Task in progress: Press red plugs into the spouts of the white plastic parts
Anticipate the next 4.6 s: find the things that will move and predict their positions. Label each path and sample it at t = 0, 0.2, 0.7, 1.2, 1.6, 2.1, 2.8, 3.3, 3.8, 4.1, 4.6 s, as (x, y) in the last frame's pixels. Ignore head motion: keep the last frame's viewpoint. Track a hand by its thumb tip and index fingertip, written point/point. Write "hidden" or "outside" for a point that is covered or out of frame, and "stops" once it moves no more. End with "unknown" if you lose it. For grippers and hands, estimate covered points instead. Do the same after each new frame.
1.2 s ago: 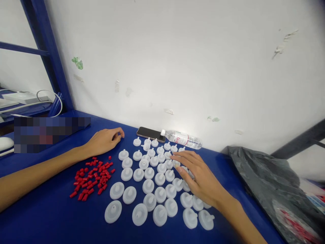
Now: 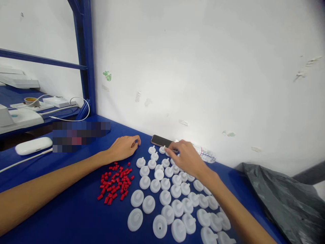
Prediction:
right hand: (166, 148)/(168, 154) (200, 150)/(199, 154) (208, 168)/(211, 166) (203, 167)/(205, 168) (204, 168)/(204, 168) (205, 167)/(204, 169) (207, 168)/(204, 169) (207, 168)/(204, 170) (208, 167)/(205, 168) (211, 166)/(216, 151) (211, 168)/(211, 153)

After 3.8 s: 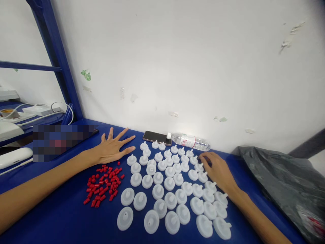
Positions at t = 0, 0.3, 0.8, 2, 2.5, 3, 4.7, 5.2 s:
white plastic spouted cap: (199, 167) (199, 167) (199, 167) (194, 159) (204, 156) (200, 163) (174, 193) (194, 171)
small red plug: (119, 163) (119, 163) (119, 163) (119, 163) (121, 161) (136, 137) (166, 199) (191, 172)
left hand: (134, 148)/(134, 136) (133, 148)/(134, 136) (132, 145)/(134, 136) (127, 149)/(121, 151) (124, 163)/(121, 163) (138, 137)/(137, 138) (164, 202)/(172, 193) unknown
right hand: (203, 156)/(200, 158) (205, 155)/(209, 139) (205, 156)/(204, 141) (195, 161)/(198, 164) (205, 154)/(209, 158) (194, 164)/(196, 163) (175, 200)/(173, 182) unknown

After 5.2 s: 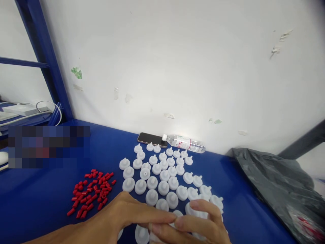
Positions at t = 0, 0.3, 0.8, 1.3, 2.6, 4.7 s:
white plastic spouted cap: (188, 177) (196, 167) (205, 156) (201, 166) stops
white plastic spouted cap: (189, 161) (189, 161) (189, 161) (189, 161) (169, 191) (156, 219)
small red plug: (186, 177) (196, 165) (207, 152) hidden (204, 162) (204, 162)
small red plug: hidden hidden hidden hidden (113, 173) (154, 243)

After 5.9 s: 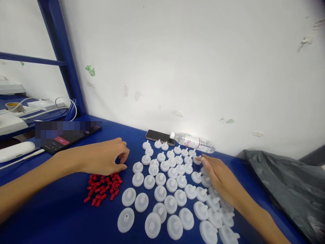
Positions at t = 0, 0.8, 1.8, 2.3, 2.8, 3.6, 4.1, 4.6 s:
white plastic spouted cap: (198, 160) (207, 171) stops
white plastic spouted cap: hidden (179, 195) (176, 202) (166, 227) (182, 197) (197, 166) stops
small red plug: hidden (155, 174) (173, 197) hidden hidden hidden hidden hidden
left hand: (127, 165)/(119, 165) (151, 170)/(157, 170) (155, 207)/(177, 204) outside/(179, 228) (163, 229)/(171, 191) (139, 147)/(141, 149) (133, 157)/(130, 159) (127, 161)/(123, 163)
right hand: (203, 161)/(196, 160) (185, 190)/(178, 184) (184, 216)/(177, 220) unknown

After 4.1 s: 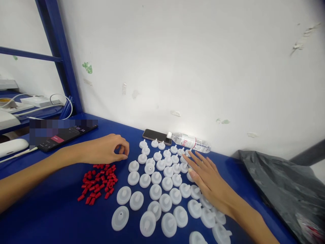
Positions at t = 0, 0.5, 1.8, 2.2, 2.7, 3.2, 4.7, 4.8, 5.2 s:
white plastic spouted cap: (184, 159) (188, 159) (185, 166) (185, 167) (189, 168) (174, 186) (153, 217) (162, 208) (220, 163)
small red plug: hidden hidden (103, 162) (102, 160) (124, 149) (154, 174) hidden (163, 230) (221, 158)
left hand: (129, 156)/(127, 158) (123, 160)/(119, 162) (107, 160)/(106, 160) (105, 161)/(104, 159) (127, 151)/(123, 153) (152, 177)/(158, 176) outside/(169, 211) (152, 242)/(168, 192) (134, 142)/(138, 143)
right hand: (189, 174)/(183, 156) (191, 171)/(184, 155) (189, 172)/(182, 159) (189, 173)/(182, 159) (190, 173)/(186, 163) (178, 194)/(172, 195) unknown

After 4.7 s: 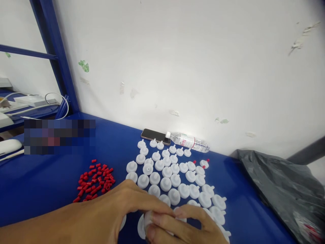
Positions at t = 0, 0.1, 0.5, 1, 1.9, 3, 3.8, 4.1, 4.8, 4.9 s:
white plastic spouted cap: (150, 220) (159, 212) (219, 163) (216, 176) stops
white plastic spouted cap: (187, 153) (187, 153) (187, 153) (187, 153) (189, 153) (158, 183) (162, 196) (155, 212) stops
small red plug: hidden (161, 234) (220, 157) hidden hidden (221, 171) stops
small red plug: hidden hidden hidden hidden (114, 164) hidden (152, 201) (147, 232) stops
left hand: outside/(168, 214) outside/(166, 193) (131, 143)/(136, 143) (114, 158)/(111, 160) (119, 164)/(116, 166) (147, 183)/(158, 182) (156, 218)/(160, 174) outside/(161, 211) outside/(173, 228) outside/(167, 229)

